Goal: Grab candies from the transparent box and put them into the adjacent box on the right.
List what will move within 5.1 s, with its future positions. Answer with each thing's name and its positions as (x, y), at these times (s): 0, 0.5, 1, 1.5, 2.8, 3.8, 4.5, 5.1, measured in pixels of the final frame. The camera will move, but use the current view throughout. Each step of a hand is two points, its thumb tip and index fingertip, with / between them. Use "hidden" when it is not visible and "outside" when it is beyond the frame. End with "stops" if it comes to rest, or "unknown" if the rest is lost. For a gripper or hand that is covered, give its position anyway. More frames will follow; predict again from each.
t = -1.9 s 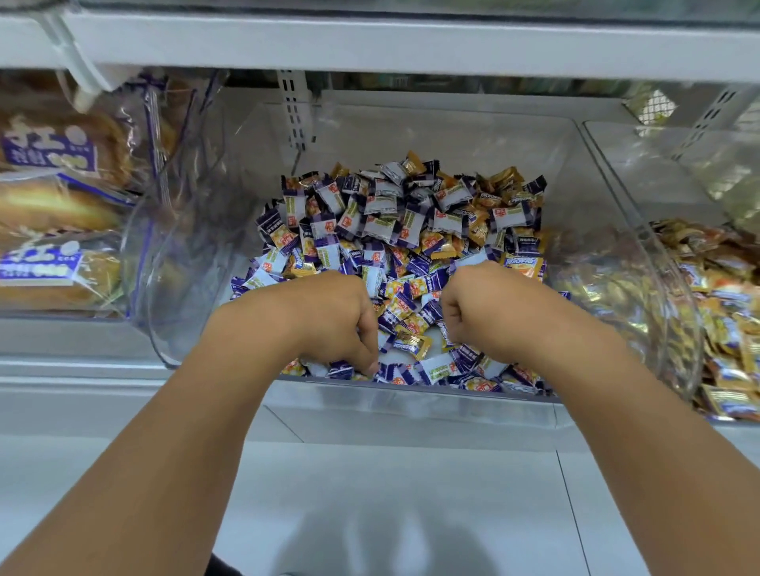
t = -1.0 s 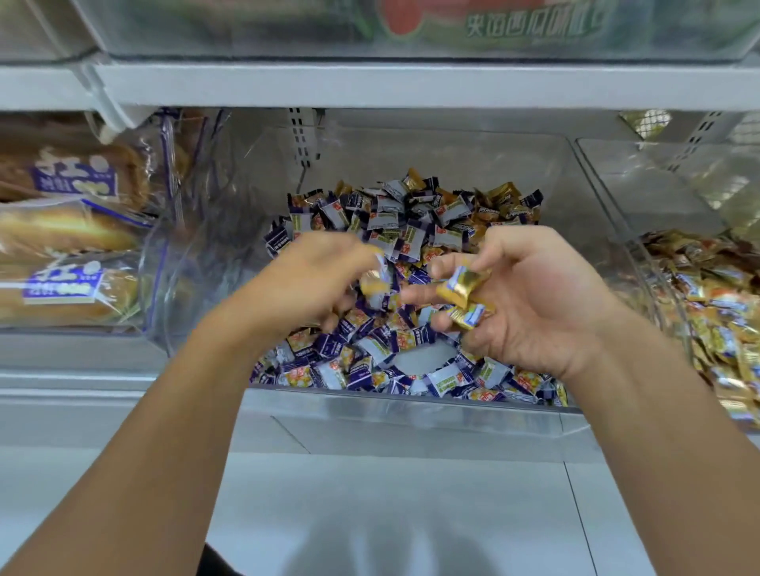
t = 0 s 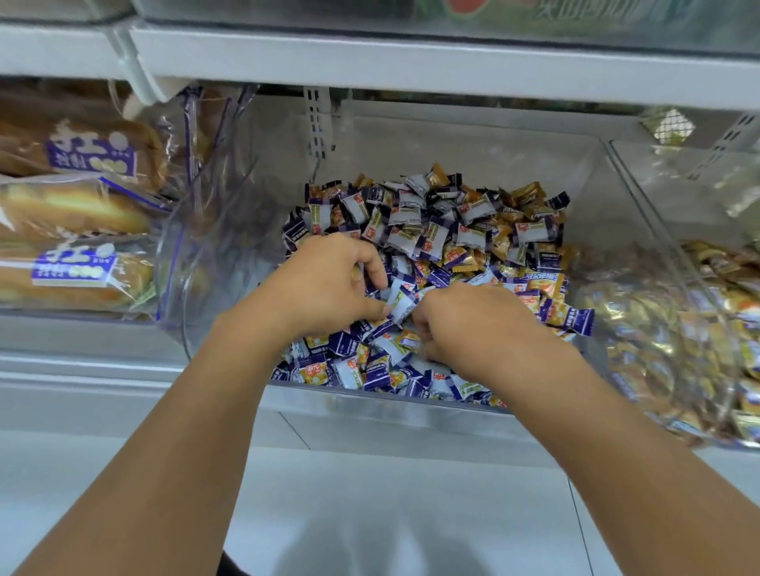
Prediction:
transparent box of purple candies: (422, 276) (422, 276) (422, 276) (422, 276) (422, 276) (422, 276) (422, 276) (421, 296)
handful of gold-wrapped candies: (447, 303) (429, 304) hidden hidden hidden outside hidden hidden
handful of gold-wrapped candies: (373, 271) (361, 268) hidden hidden (446, 250) outside hidden hidden
left hand: (394, 308)/(382, 287) (388, 291)/(385, 284) (453, 237)/(437, 216) (438, 257)/(458, 230) (455, 272)/(427, 287) outside (550, 338)/(534, 315) (378, 439)/(327, 431)
right hand: (430, 337)/(436, 333) (424, 313)/(444, 320) (535, 221)/(551, 236) (561, 286)/(539, 269) (491, 251)/(509, 249) outside (604, 355)/(607, 322) (477, 446)/(499, 449)

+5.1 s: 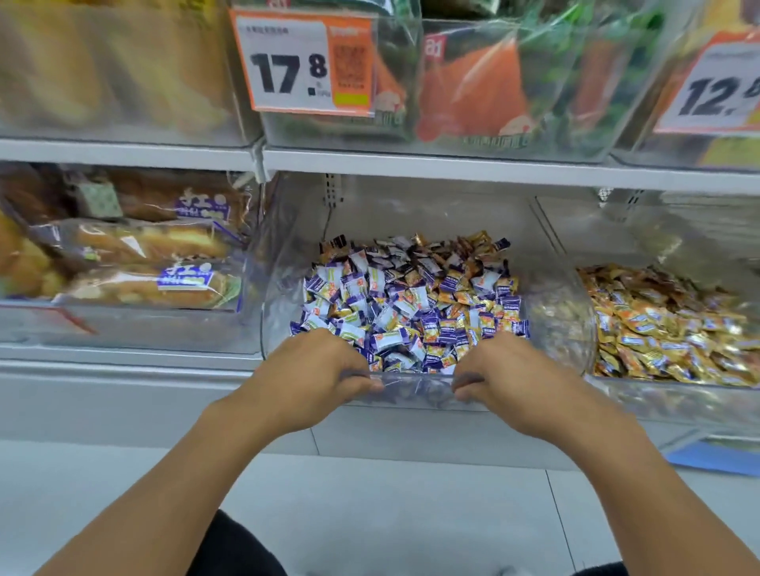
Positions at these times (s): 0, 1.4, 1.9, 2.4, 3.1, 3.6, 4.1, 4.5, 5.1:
transparent box of purple candies: (412, 297) (418, 318) stops
handful of gold-wrapped candies: hidden hidden hidden (488, 270) (478, 284) (471, 284) (464, 284) (465, 277) (466, 266)
left hand: (387, 378)/(352, 382) (421, 339)/(432, 298) (441, 319)/(442, 285) (433, 322)/(439, 307) (422, 281)/(410, 271) (446, 311)/(451, 282) (415, 246)/(418, 267) (409, 246)/(436, 260) (433, 285)/(426, 261)
right hand: (451, 388)/(466, 392) (477, 349)/(457, 329) (486, 315)/(465, 290) (477, 282)/(476, 288) (459, 269)/(459, 281) (471, 295)/(471, 293) (461, 291)/(471, 296) (461, 252)/(464, 269) (463, 260)/(469, 278)

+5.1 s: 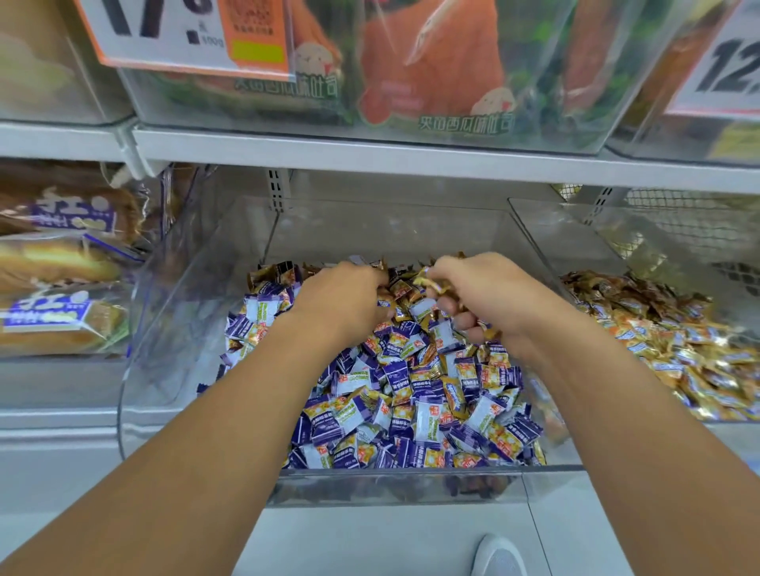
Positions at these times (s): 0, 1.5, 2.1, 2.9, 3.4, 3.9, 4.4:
handful of gold-wrapped candies: (432, 285) (713, 304) (699, 308) hidden hidden hidden hidden
handful of gold-wrapped candies: hidden (620, 297) (598, 285) hidden hidden hidden hidden
left hand: (394, 306)/(385, 277) (594, 271)/(608, 274) (619, 254)/(633, 263) (429, 354)/(422, 348) (400, 329)/(392, 341) (325, 246)/(329, 255) (369, 347)/(335, 297)
right hand: (428, 277)/(436, 300) (677, 261)/(693, 281) outside/(691, 277) (473, 343)/(455, 351) (437, 348)/(447, 346) (407, 266)/(398, 270) (334, 242)/(359, 263)

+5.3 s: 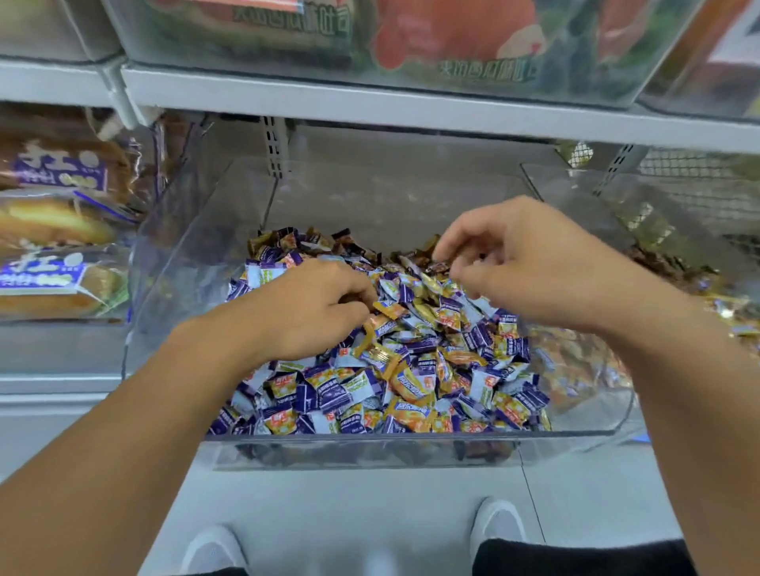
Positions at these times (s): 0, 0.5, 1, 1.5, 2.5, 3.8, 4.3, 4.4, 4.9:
handful of gold-wrapped candies: hidden hidden hidden (449, 289) (490, 257) hidden (491, 291) (488, 275) (454, 274)
handful of gold-wrapped candies: hidden hidden hidden hidden (385, 304) (403, 298) (371, 280) (364, 276) (330, 256)
left hand: (361, 303)/(372, 311) (388, 334)/(378, 324) (365, 324)/(363, 344) (389, 333)/(369, 332) (404, 305)/(374, 297) (410, 278)/(415, 307) (459, 333)/(427, 347) (482, 365)/(420, 349) (376, 255)/(363, 279)
right hand: (464, 264)/(436, 263) (398, 386)/(424, 365) (396, 407)/(423, 400) (451, 251)/(436, 275) (474, 243)/(450, 256) (447, 369)/(463, 327) (453, 323)/(478, 323) (445, 289)/(481, 301) (422, 295)/(439, 289)

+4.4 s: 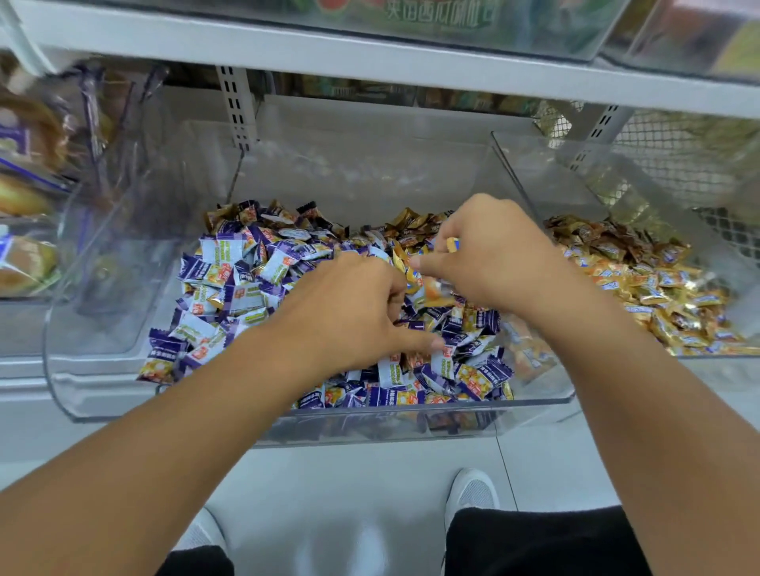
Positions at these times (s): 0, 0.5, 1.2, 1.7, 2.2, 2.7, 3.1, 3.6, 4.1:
handful of gold-wrapped candies: (452, 246) (419, 246) (653, 210) (717, 235) hidden hidden hidden hidden hidden
handful of gold-wrapped candies: (323, 247) (285, 226) (558, 220) (597, 216) hidden hidden hidden hidden hidden
handful of gold-wrapped candies: hidden hidden hidden hidden hidden hidden (359, 224) (298, 249) (347, 206)
left hand: (444, 337)/(383, 322) (335, 225)/(321, 251) (594, 193)/(583, 210) (612, 159)/(641, 200) (621, 160)/(636, 183) (317, 242)/(309, 218) (352, 197)/(359, 225) (305, 222)/(322, 212) (364, 207)/(362, 239)
right hand: (409, 260)/(445, 272) (386, 268)/(404, 261) (632, 214)/(656, 229) (716, 221)/(714, 229) (693, 203)/(687, 223) (426, 294)/(420, 269) (380, 234)/(378, 236) (404, 276)/(409, 263) (384, 239)/(391, 232)

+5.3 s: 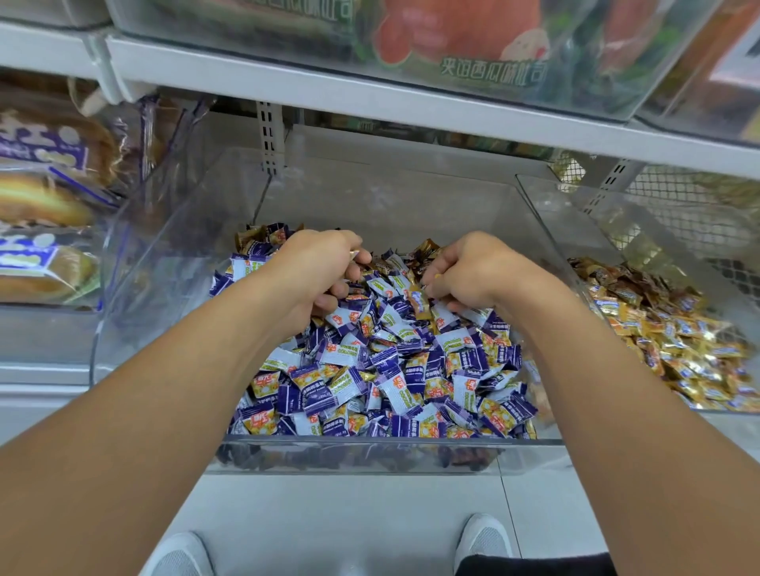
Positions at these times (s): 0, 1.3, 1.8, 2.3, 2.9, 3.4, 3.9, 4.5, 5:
handful of gold-wrapped candies: (354, 255) (339, 270) (380, 240) (326, 251) (326, 261) (332, 268) (519, 273) (666, 263) hidden
handful of gold-wrapped candies: hidden hidden hidden hidden hidden (427, 263) (663, 265) (700, 306) hidden
left hand: (355, 240)/(368, 260) (342, 257)/(366, 257) (384, 215)/(378, 251) (340, 234)/(335, 241) (347, 233)/(352, 247) (353, 227)/(362, 253) (546, 250)/(557, 243) (687, 240)/(686, 257) (576, 284)/(592, 261)
right hand: (430, 287)/(428, 282) (424, 296)/(454, 272) (393, 231)/(408, 237) (395, 282)/(429, 284) (409, 298)/(432, 285) (411, 273)/(429, 258) (636, 222)/(588, 235) outside/(690, 275) (619, 342)/(592, 329)

